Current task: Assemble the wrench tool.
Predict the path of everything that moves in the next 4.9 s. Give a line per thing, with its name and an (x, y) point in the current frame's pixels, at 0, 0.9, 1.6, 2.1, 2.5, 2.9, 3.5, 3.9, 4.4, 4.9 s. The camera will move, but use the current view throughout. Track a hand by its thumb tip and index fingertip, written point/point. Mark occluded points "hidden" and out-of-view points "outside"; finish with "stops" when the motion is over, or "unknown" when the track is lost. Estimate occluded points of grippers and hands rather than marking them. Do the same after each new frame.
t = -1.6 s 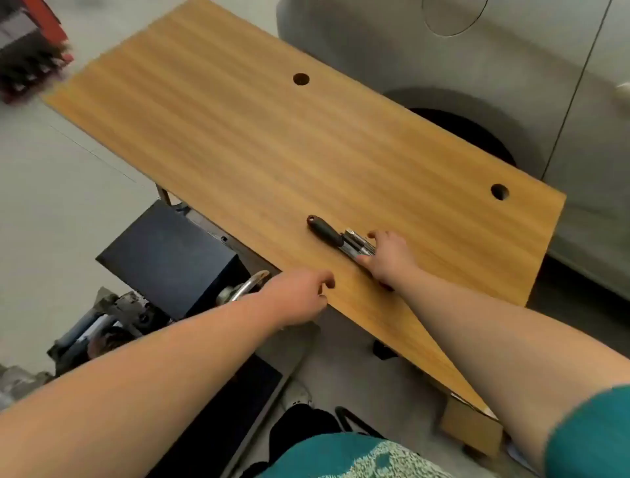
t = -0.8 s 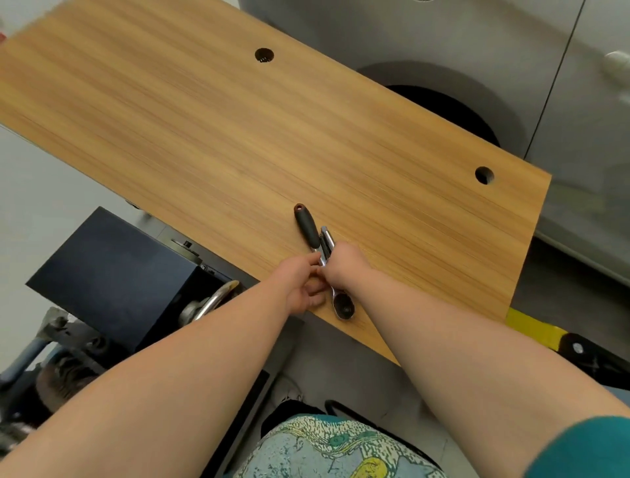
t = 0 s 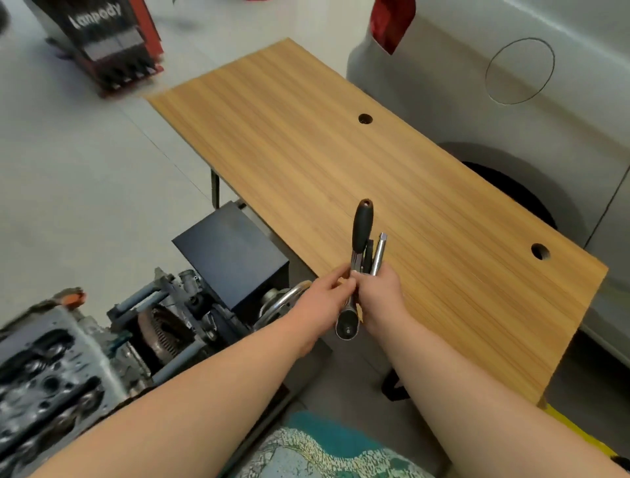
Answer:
ratchet wrench with black and red handle: (355, 266) hidden hidden outside outside outside outside outside hidden hidden
chrome extension bar: (378, 259) outside hidden outside outside outside outside outside hidden hidden
black and chrome bit socket: (368, 258) outside hidden outside outside outside outside outside outside outside
right hand: (353, 275)/(358, 263) outside unknown

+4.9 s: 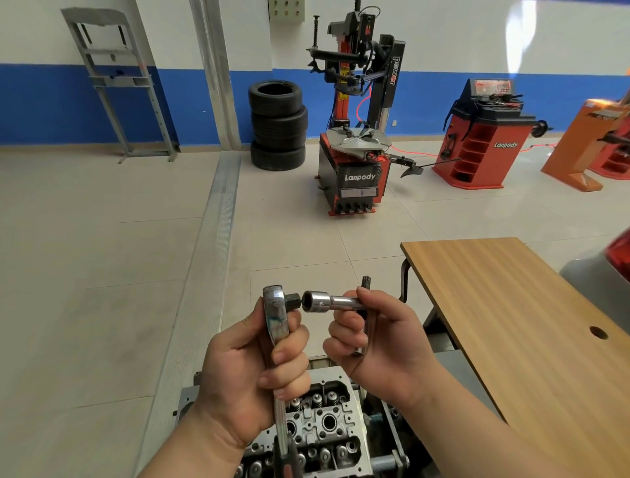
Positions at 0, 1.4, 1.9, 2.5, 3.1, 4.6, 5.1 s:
ratchet wrench with black and red handle: (281, 389) (289, 392) (289, 392) (255, 401) (252, 395) (254, 409) (254, 402)
chrome extension bar: (349, 303) (360, 297) (350, 304) (291, 309) (290, 305) (301, 319) (309, 328)
black and chrome bit socket: (362, 315) (377, 297) (369, 307) (379, 274) (377, 277) (377, 297) (345, 322)
left hand: (279, 300)/(303, 324) (290, 305)/(320, 335) (283, 294)/(320, 331) (253, 318)/(256, 340) (247, 318)/(247, 347) (265, 327)/(255, 354) (288, 314)/(302, 320)
right hand: (346, 294)/(347, 304) (359, 287)/(365, 301) (343, 299)/(345, 305) (377, 259)/(361, 252) (379, 262)/(378, 265) (377, 280)/(376, 285) (339, 328)/(338, 328)

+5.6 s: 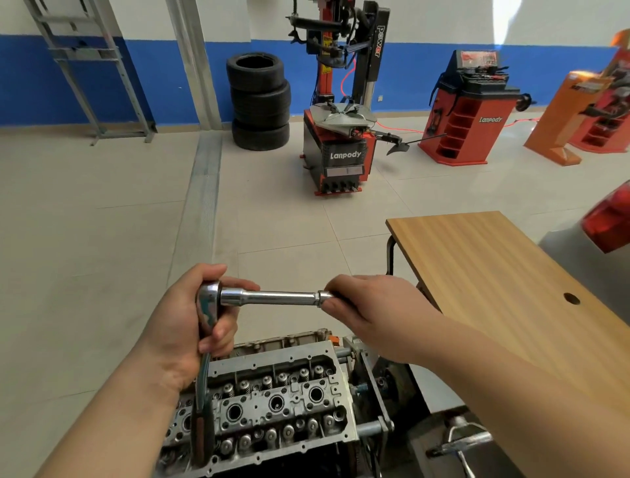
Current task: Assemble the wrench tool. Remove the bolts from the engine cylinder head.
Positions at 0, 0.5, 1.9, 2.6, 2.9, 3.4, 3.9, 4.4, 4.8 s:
ratchet wrench with black and red handle: (204, 370) (202, 379) (417, 340) (412, 329) (405, 333) (403, 329) (396, 317) (405, 334) (408, 340)
chrome extension bar: (271, 298) (269, 312) (340, 348) (335, 335) (332, 337) (328, 338) (330, 343) (343, 348) (342, 348)
black and chrome bit socket: (337, 299) (331, 311) (329, 375) (325, 360) (323, 356) (323, 358) (324, 359) hidden hidden
left hand: (222, 269)/(256, 294) (221, 287)/(257, 307) (279, 422)/(278, 347) (277, 422)/(277, 347) (277, 422)/(278, 347) (277, 422)/(277, 346) (302, 384)/(286, 329) (361, 342)/(364, 324) (353, 312)/(360, 330)
right hand: (323, 301)/(327, 299) (320, 313)/(326, 312) (332, 321)/(349, 308) (327, 308)/(344, 307) (322, 316)/(342, 312) (316, 318)/(335, 312) (326, 331)/(329, 305) (368, 324)/(369, 326) (356, 311)/(368, 333)

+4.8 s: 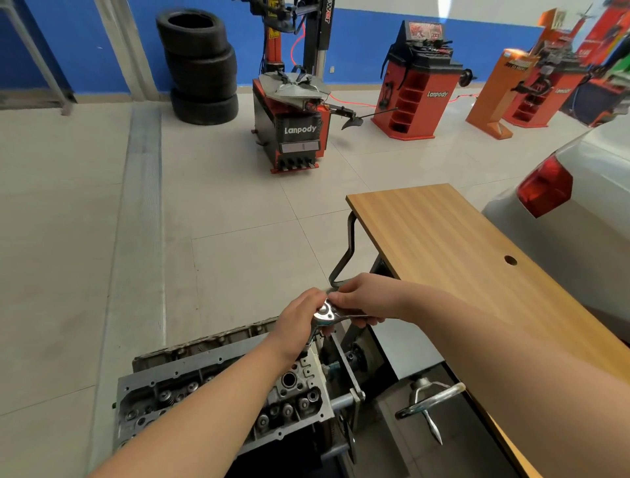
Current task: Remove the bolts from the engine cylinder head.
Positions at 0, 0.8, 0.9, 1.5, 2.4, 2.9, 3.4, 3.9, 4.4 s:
ratchet wrench with black and red handle: (379, 316) (373, 308) (375, 302) (375, 300) (312, 264) (365, 304) (363, 321) (364, 292) (344, 277)
chrome extension bar: (314, 332) (309, 331) (307, 331) (309, 335) (297, 334) hidden hidden hidden hidden
left hand: (323, 294)/(332, 312) (320, 284)/(328, 306) (318, 284)/(333, 309) (301, 294)/(328, 309) (309, 324)/(307, 315) (320, 327)/(319, 318) (312, 329)/(319, 313) (312, 330)/(320, 318) (311, 330)/(311, 326)
right hand: (327, 293)/(339, 314) (311, 315)/(321, 302) (312, 312)/(316, 300) (318, 322)/(320, 301) (317, 310)/(281, 299) (331, 317)/(325, 305) (330, 317)/(321, 303) (342, 304)/(323, 295) (322, 304)/(310, 296)

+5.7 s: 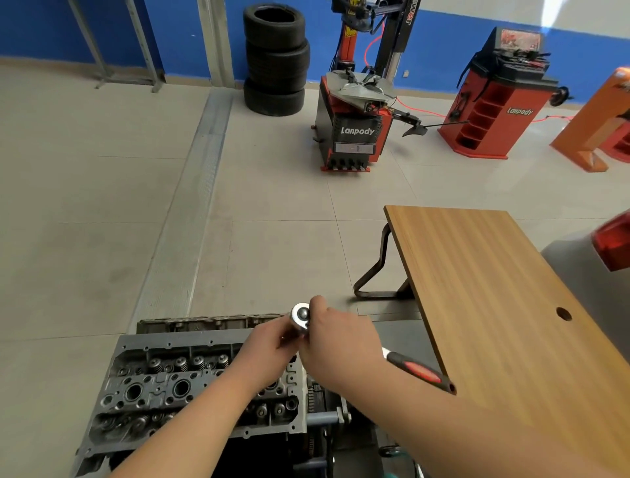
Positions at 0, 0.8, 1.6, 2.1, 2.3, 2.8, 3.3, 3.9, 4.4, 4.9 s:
ratchet wrench with black and red handle: (372, 350) (332, 282) (363, 316) (346, 389) (352, 387) (415, 358) (416, 367) stops
left hand: (299, 338)/(308, 335) (299, 339)/(305, 337) (300, 341)/(302, 335) (287, 345)/(303, 338) (295, 345)/(300, 345) (304, 342)/(304, 340) (301, 344)/(299, 342) (292, 348)/(303, 340) (294, 344)/(302, 340) (295, 344)/(300, 344)
right hand: (311, 330)/(318, 320) (315, 315)/(292, 299) (320, 325)/(311, 303) (292, 316)/(282, 322) (292, 308)/(279, 308) (407, 345)/(379, 310) (408, 360)/(385, 324) (287, 334)/(295, 329) (298, 338)/(281, 325) (301, 335)/(283, 326)

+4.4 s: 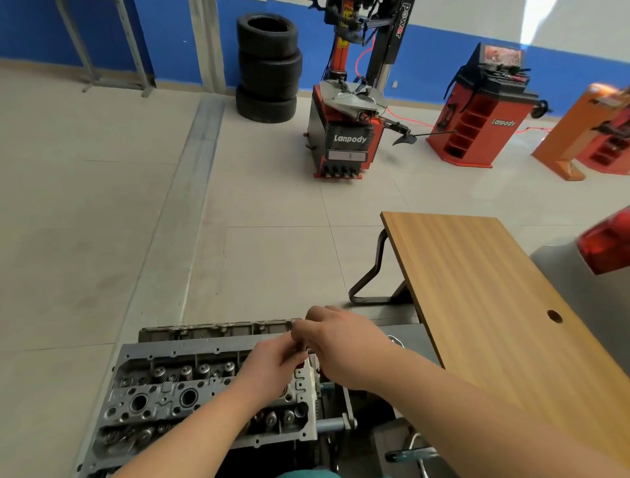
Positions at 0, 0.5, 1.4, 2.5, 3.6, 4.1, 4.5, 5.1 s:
left hand: (305, 349)/(312, 346) (306, 349)/(311, 349) (301, 350)/(313, 342) (308, 355)/(313, 353) (309, 351)/(311, 348) (313, 352)/(312, 346) (312, 353)/(309, 347) (306, 345)/(305, 359)
right hand: (313, 343)/(294, 330) (315, 340)/(296, 331) (324, 336)/(305, 340) (298, 330)/(317, 328) (310, 335)/(307, 328) (320, 336)/(309, 327) (306, 332)/(309, 324) (325, 337)/(307, 334)

